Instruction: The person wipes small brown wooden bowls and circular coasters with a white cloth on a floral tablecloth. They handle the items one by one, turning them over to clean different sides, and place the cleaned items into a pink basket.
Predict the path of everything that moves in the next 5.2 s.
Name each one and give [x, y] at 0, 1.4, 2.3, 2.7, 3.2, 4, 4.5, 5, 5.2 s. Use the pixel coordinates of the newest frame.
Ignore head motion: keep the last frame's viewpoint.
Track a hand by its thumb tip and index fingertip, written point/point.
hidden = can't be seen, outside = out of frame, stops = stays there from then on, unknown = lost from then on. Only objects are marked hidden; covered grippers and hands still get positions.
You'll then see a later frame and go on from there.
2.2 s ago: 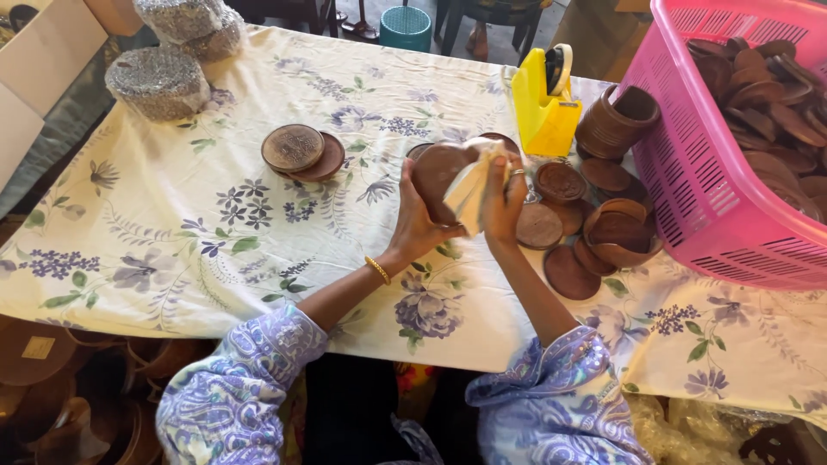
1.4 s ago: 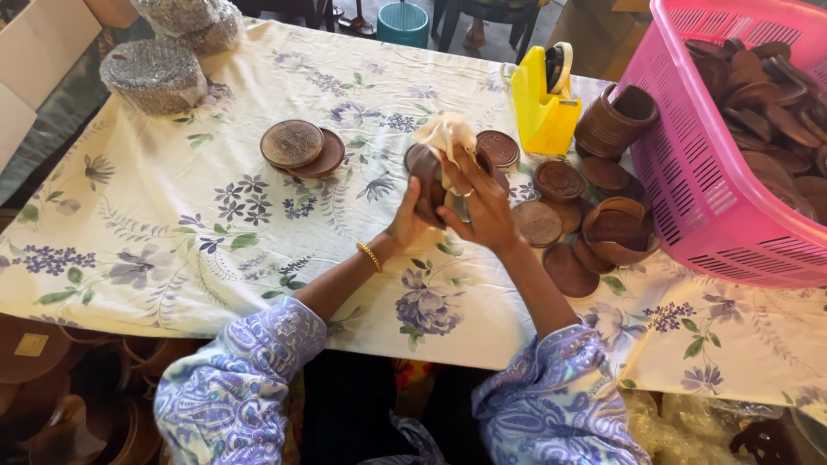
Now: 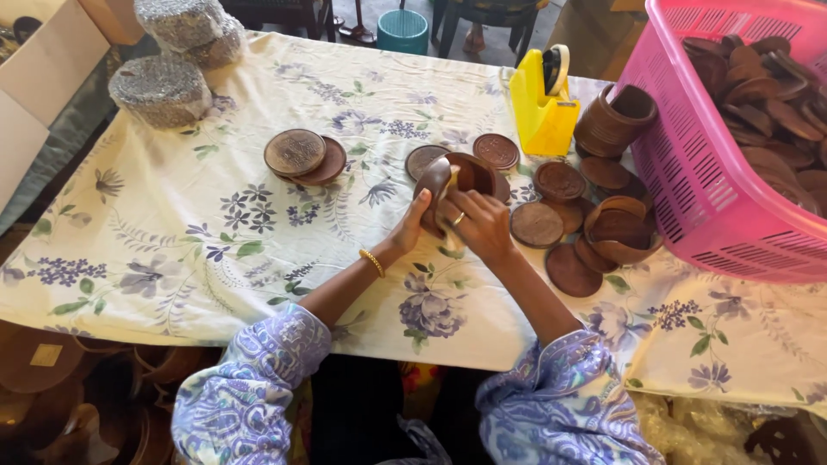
wooden coaster holder: [455, 189] [436, 175] [452, 186] [432, 171] [427, 178] [436, 187] [442, 188] [451, 191] [451, 194]
white wiping cloth: [447, 207] [429, 178] [452, 203] [428, 187] [453, 173] [458, 174] [474, 168] [478, 199] [467, 202]
left hand: [421, 190]/[450, 185] [399, 178]/[421, 163] [442, 206]/[444, 168] [386, 171]/[429, 169] [392, 175]/[434, 168] [409, 178]/[441, 183] [431, 195]/[444, 200] [443, 207]/[432, 159] [449, 219]/[446, 171]
right hand: [440, 213]/[443, 202] [412, 216]/[420, 188] [439, 204]/[428, 203] [416, 227]/[426, 198] [460, 196]/[461, 179] [471, 194]/[447, 176] [471, 195]/[465, 185] [453, 217]/[454, 214] [476, 206]/[474, 201]

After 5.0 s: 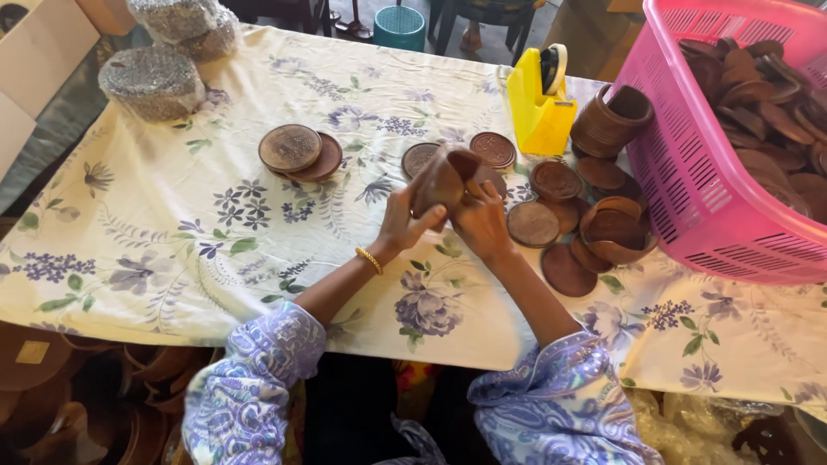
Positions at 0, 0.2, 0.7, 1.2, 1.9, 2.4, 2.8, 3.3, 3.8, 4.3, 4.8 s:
wooden coaster holder: [450, 185] [449, 187] [436, 178] [426, 171] [448, 202] [419, 170] [434, 183] stops
white wiping cloth: [476, 194] [465, 197] [440, 204] [427, 179] [476, 175] [467, 186] [542, 168] [557, 167] stops
carved light-brown coaster: [289, 149] [289, 149] [289, 149] [289, 149] [289, 149] [289, 149] [289, 149] [288, 150] [412, 162] [436, 178] [435, 188]
left hand: [441, 200]/[430, 152] [447, 213]/[444, 165] [414, 186]/[432, 196] [389, 172]/[430, 173] [424, 198]/[448, 198] [394, 163]/[417, 183] [397, 166]/[395, 153] [326, 150]/[246, 127] [437, 188]/[392, 129] [448, 210]/[429, 149] [424, 167]/[409, 130]
right hand: [451, 211]/[452, 208] [474, 200]/[472, 195] [431, 211]/[433, 200] [417, 207]/[412, 194] [454, 206]/[454, 198] [488, 183]/[494, 160] [566, 170]/[573, 159] [521, 183]/[552, 166] [518, 183]/[545, 166] stops

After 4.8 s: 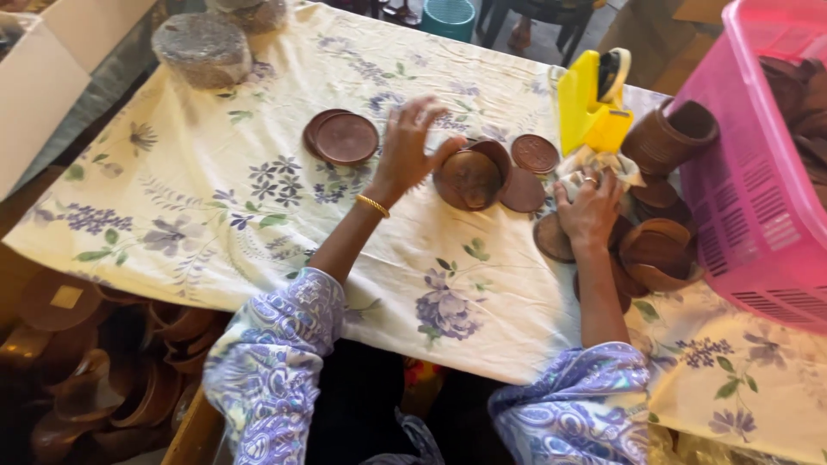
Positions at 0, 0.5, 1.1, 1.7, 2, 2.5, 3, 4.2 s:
white wiping cloth: [600, 169] [598, 167] [603, 167] [601, 166] [601, 165] [600, 165] [624, 159] [642, 188]
large reddish-brown coaster: [346, 137] [349, 128] [489, 168] [489, 163] [484, 161] [481, 160] [493, 161] [587, 171]
dark red-brown coaster: hidden hidden [345, 131] [345, 131] [345, 131] [345, 131] [345, 131] [396, 106]
left hand: [463, 155]/[452, 115] [385, 147]/[330, 101] [503, 218]/[484, 139] [497, 198]/[499, 162] [492, 197]/[501, 167] [485, 192]/[502, 164] [498, 191]/[514, 168] [421, 134]/[380, 83]
right hand: [555, 187]/[584, 170] [556, 184]/[585, 168] [556, 184]/[585, 167] [555, 185]/[585, 167] [555, 186]/[585, 167] [555, 185]/[584, 167] [553, 171]/[598, 133] [596, 185]/[599, 168]

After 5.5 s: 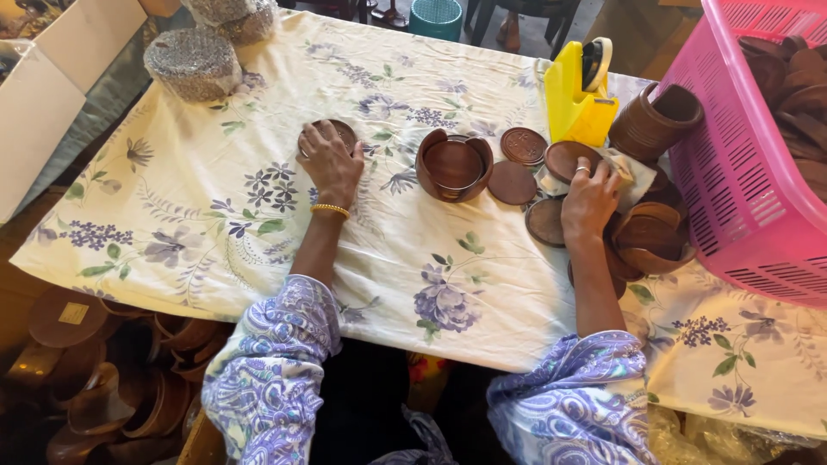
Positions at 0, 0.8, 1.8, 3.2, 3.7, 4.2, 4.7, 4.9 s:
wooden coaster holder: [454, 167] [454, 167] [405, 129] [449, 165] [449, 166] [448, 167] [440, 160] [437, 155]
brown rimmed coaster: [332, 138] [457, 162] [398, 128] hidden hidden hidden hidden hidden
carved grey-brown coaster: hidden hidden [459, 154] [453, 153] [448, 160] [447, 160] [442, 153] [439, 149]
left hand: [362, 142]/[322, 120] [464, 191]/[459, 169] [420, 160]/[388, 127] [446, 201]/[423, 117] [445, 201]/[426, 122] [443, 204]/[430, 138] [440, 198]/[422, 140] [443, 199]/[421, 144]
right hand: [582, 179]/[584, 159] [584, 176]/[587, 155] [484, 189]/[484, 168] [446, 178]/[481, 135] [445, 176]/[490, 123] [513, 141]/[530, 128] [501, 157]/[508, 146] [506, 163]/[513, 149]

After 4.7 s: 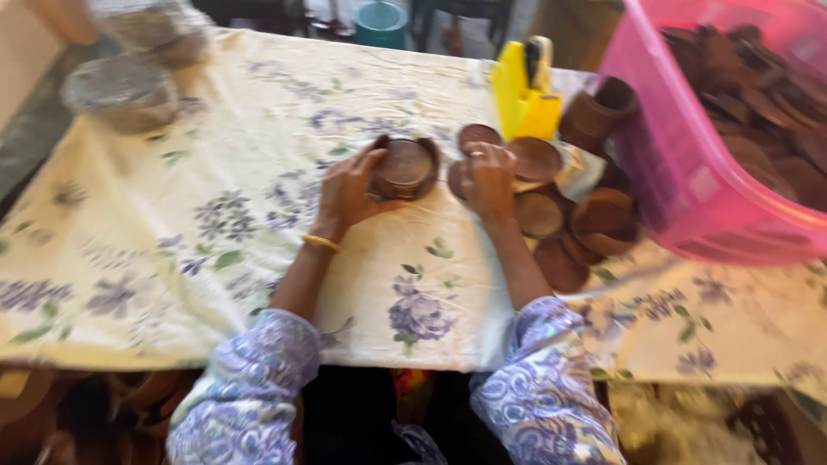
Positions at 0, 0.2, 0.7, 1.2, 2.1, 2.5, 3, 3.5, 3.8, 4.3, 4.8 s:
wooden coaster holder: [403, 169] [404, 164] [408, 163] [410, 163] [423, 118] [434, 102] [434, 122] [440, 110] [443, 102] [451, 77] [429, 84]
carved grey-brown coaster: [404, 163] [404, 158] [409, 158] [410, 158] [421, 115] [433, 101] [432, 121] [440, 109] [442, 101] [449, 77] [430, 83]
left hand: [406, 207]/[384, 151] [410, 207]/[383, 155] [410, 203]/[382, 152] [409, 203]/[380, 153] [412, 173]/[385, 134] [414, 167]/[392, 124] [414, 184]/[394, 137] [415, 173]/[397, 127] [414, 168]/[396, 122] [417, 162]/[400, 111] [427, 164]/[409, 117]
right hand: [462, 162]/[468, 151] [468, 167]/[473, 154] [518, 184]/[539, 177] [507, 191]/[524, 175] [509, 161]/[517, 151] [759, 50]/[777, 40] [786, 109]/[815, 98] [823, 94]/outside [769, 118]/[791, 118] outside unknown

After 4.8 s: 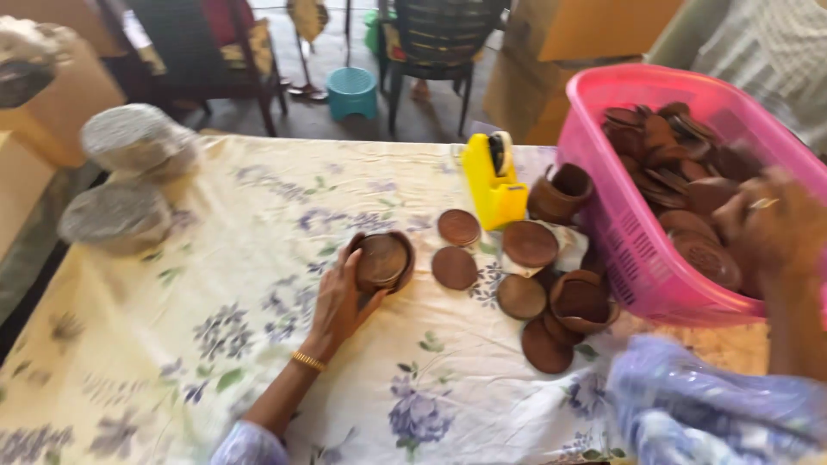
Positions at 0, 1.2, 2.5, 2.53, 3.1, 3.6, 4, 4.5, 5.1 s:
wooden coaster holder: [380, 262] [244, 350] stops
white wiping cloth: [569, 248] [569, 248] [449, 218] [417, 227] [341, 299] [368, 283] [369, 303] [366, 303] [373, 304]
carved grey-brown coaster: [380, 257] [241, 343] stops
carved dark-brown coaster: hidden [370, 307] [356, 305] [356, 305] [363, 310] [357, 316] [352, 321] [354, 310] [362, 325]
left hand: [382, 292]/[354, 249] [349, 313]/[336, 278] [360, 327]/[330, 284] [363, 330]/[327, 285] [353, 339]/[351, 316] [364, 332]/[327, 303] [367, 329]/[350, 307] [358, 326]/[358, 298] [356, 326]/[354, 302]

